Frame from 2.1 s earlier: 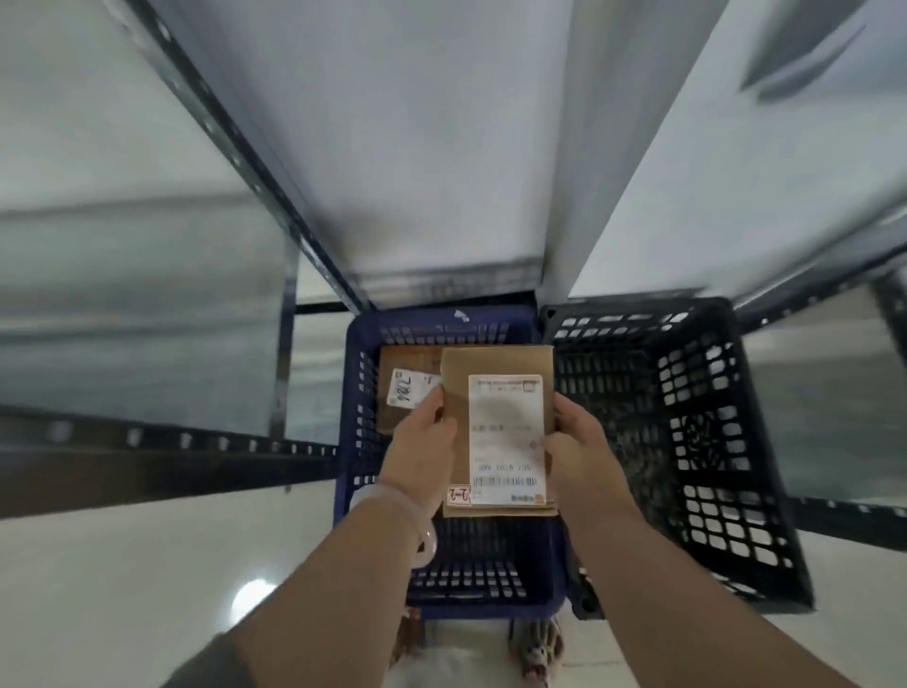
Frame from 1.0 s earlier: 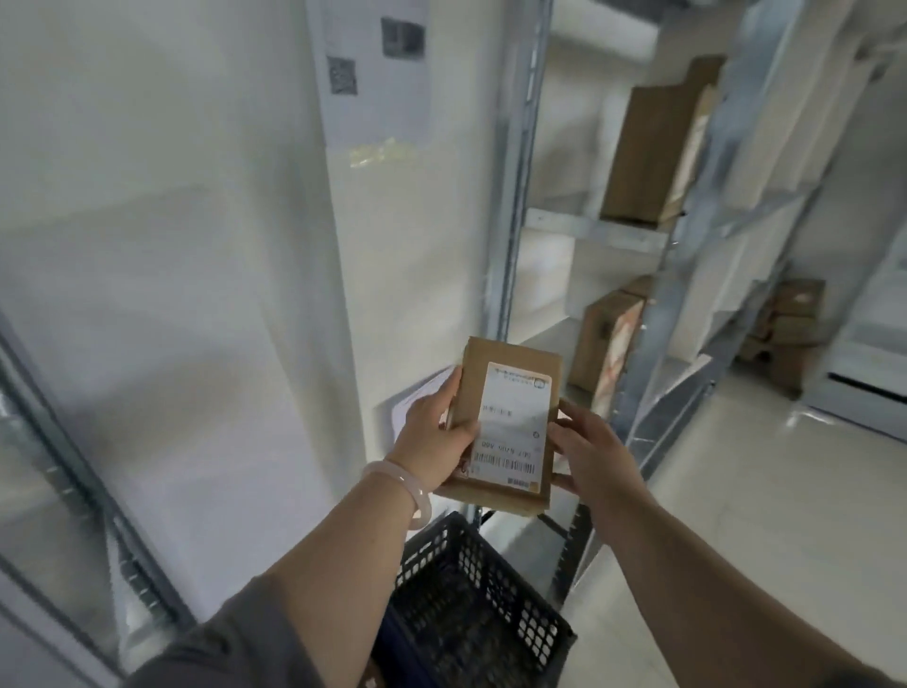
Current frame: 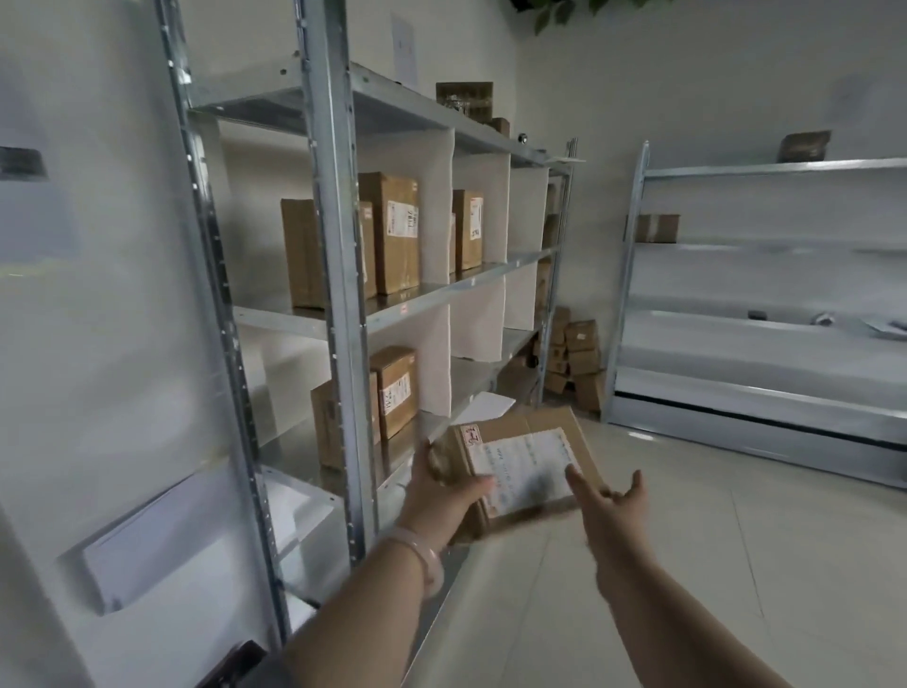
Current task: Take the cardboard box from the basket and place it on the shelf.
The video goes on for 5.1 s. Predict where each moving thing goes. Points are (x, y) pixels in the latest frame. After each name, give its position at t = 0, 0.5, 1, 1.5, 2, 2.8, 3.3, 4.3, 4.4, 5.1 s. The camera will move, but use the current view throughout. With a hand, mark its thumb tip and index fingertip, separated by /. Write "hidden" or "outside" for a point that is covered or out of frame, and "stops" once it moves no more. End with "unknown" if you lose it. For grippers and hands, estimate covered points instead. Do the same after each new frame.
small cardboard box with large white label: (522, 471) (514, 453) (554, 382) (555, 347) (506, 339) (477, 334) (459, 348) (444, 365) (443, 364) (441, 357)
left hand: (500, 477)/(449, 435) (504, 401)/(495, 371) (559, 357)/(545, 344) (566, 323)/(553, 315) (521, 313)/(505, 308) (496, 312)/(487, 305) (481, 331)/(468, 324) (472, 338)/(448, 333) (471, 339)/(449, 333) (483, 351)/(469, 346)
right hand: (563, 466)/(627, 463) (537, 431)/(538, 420) (565, 364)/(572, 354) (577, 318)/(579, 307) (528, 312)/(526, 303) (501, 304)/(498, 298) (485, 317)/(483, 313) (467, 350)/(456, 338) (467, 348)/(456, 337) (485, 350)/(475, 346)

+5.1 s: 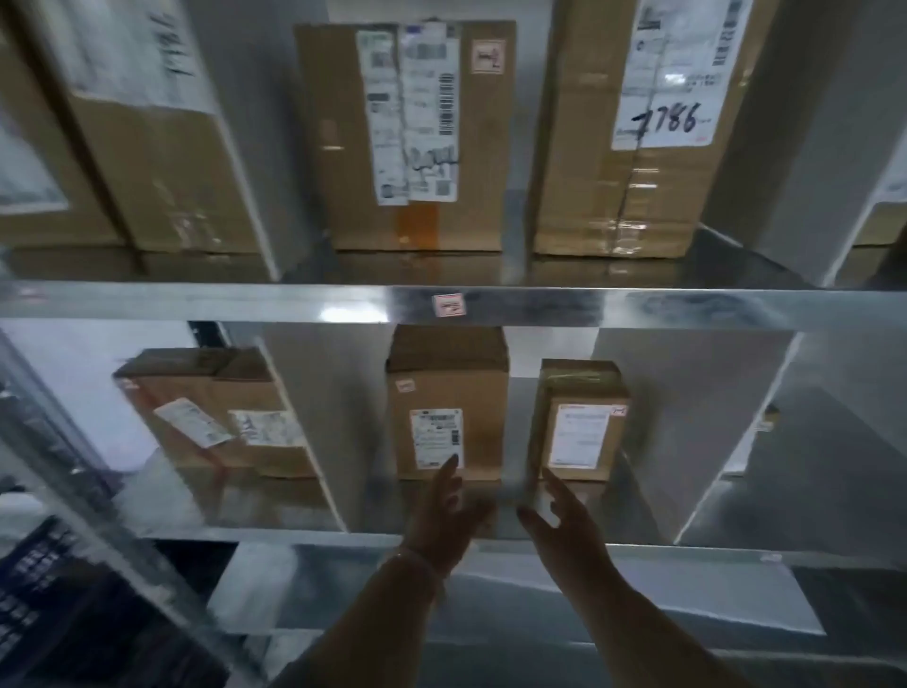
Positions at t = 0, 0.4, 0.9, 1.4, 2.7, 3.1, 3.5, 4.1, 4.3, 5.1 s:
two-tone cardboard box with printed Chinese characters: hidden (100, 550) (100, 550) (100, 550) (100, 550) (100, 550) (102, 548) (88, 570) (62, 575) outside
left hand: (494, 500)/(474, 458) (1, 676)/outside outside outside outside (64, 528)/(79, 515) (88, 559)/(102, 540) (88, 551)/(108, 532) (64, 557)/(79, 550) outside
right hand: (512, 501)/(537, 467) (54, 661)/(114, 590) outside outside outside/(29, 518) (54, 573)/(76, 576) (76, 598)/(95, 601) (87, 590)/(107, 593) (77, 574)/(101, 569) outside/(22, 423)

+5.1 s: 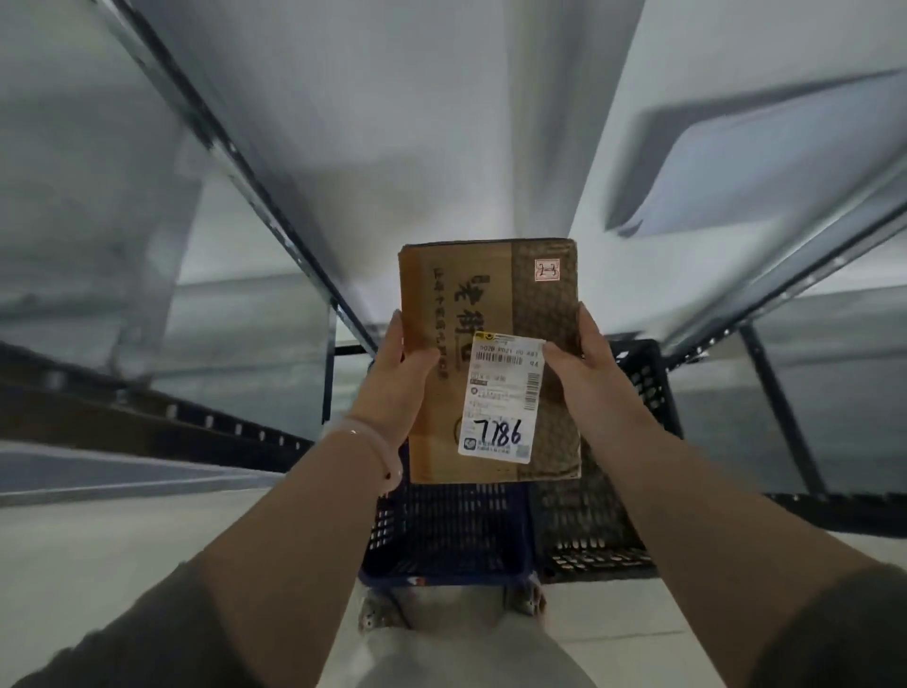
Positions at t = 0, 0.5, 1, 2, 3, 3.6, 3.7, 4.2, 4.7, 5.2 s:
two-tone cardboard box with printed Chinese characters: (490, 360) hidden hidden hidden hidden hidden hidden hidden hidden outside

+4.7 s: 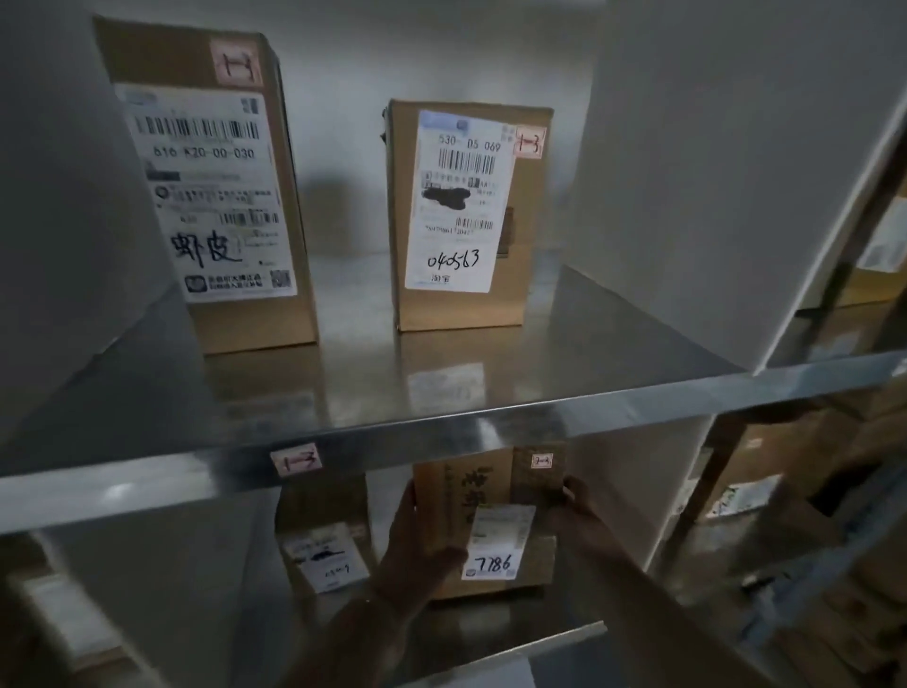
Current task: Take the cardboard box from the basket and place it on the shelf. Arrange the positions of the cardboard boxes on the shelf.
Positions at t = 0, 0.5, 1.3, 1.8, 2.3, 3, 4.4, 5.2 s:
two-tone cardboard box with printed Chinese characters: (489, 518) (482, 506) (477, 477) stops
left hand: (467, 553)/(452, 487) (460, 533)/(442, 479) (485, 526)/(429, 473) (328, 683)/(296, 588) unknown
right hand: (540, 515)/(539, 484) (522, 505)/(514, 479) (524, 500)/(545, 460) (396, 634)/(441, 538) unknown

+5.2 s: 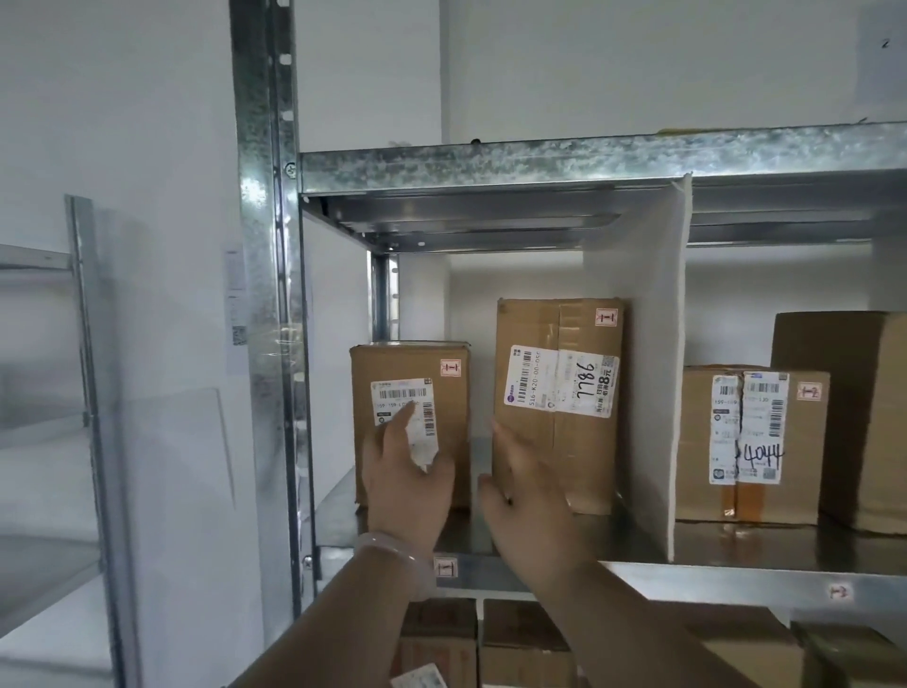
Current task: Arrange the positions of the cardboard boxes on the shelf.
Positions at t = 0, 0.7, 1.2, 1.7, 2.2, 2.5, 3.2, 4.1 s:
tall cardboard box with red-topped 7786 label: (855, 418) (855, 418) (855, 418) (855, 418) (855, 418) (855, 418) (887, 419) outside
left hand: (439, 447)/(412, 404) (416, 458)/(360, 419) (428, 475)/(407, 436) (695, 511)/(656, 446) outside outside outside/(855, 395) outside
right hand: (479, 469)/(483, 411) (440, 479)/(452, 443) (439, 472)/(453, 436) (740, 506)/(699, 468) outside outside outside outside

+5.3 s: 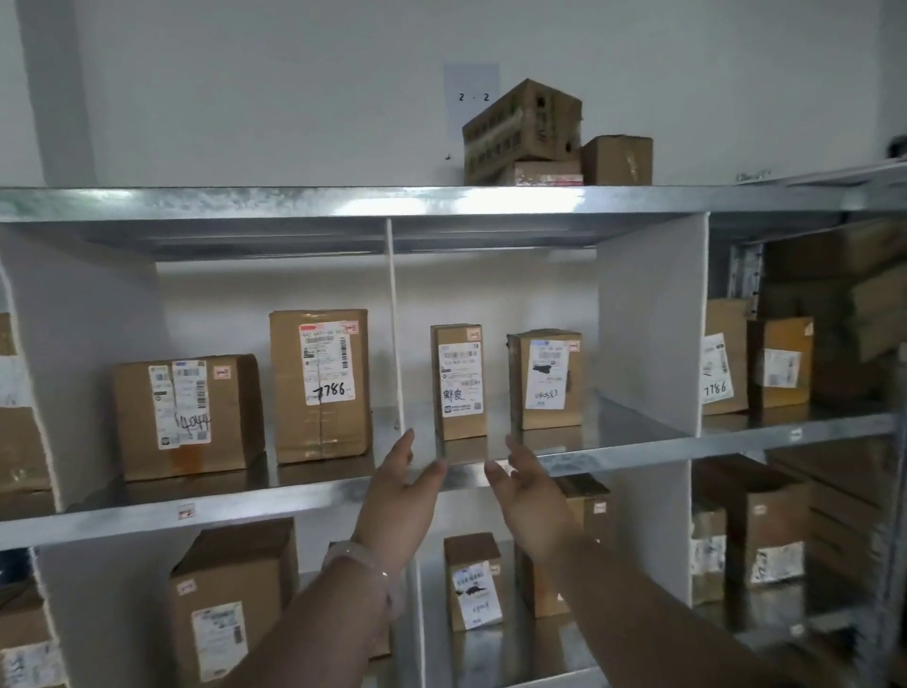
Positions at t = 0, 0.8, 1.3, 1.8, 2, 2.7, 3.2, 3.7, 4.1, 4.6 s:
left hand: (441, 452)/(415, 422) (562, 388)/(528, 372) (543, 378)/(538, 362) (550, 375)/(538, 363) (554, 384)/(550, 361) (802, 409)/(759, 382) (809, 392)/(787, 372) (746, 379)/(698, 364) (709, 388)/(678, 378) (748, 391)/(713, 372)
right hand: (486, 455)/(503, 431) (612, 389)/(615, 365) (568, 392)/(564, 380) (566, 378)/(565, 368) (582, 380)/(591, 365) (847, 403)/(825, 386) (854, 401)/(844, 385) (760, 381)/(748, 367) (742, 382)/(728, 370) (778, 383)/(758, 366)

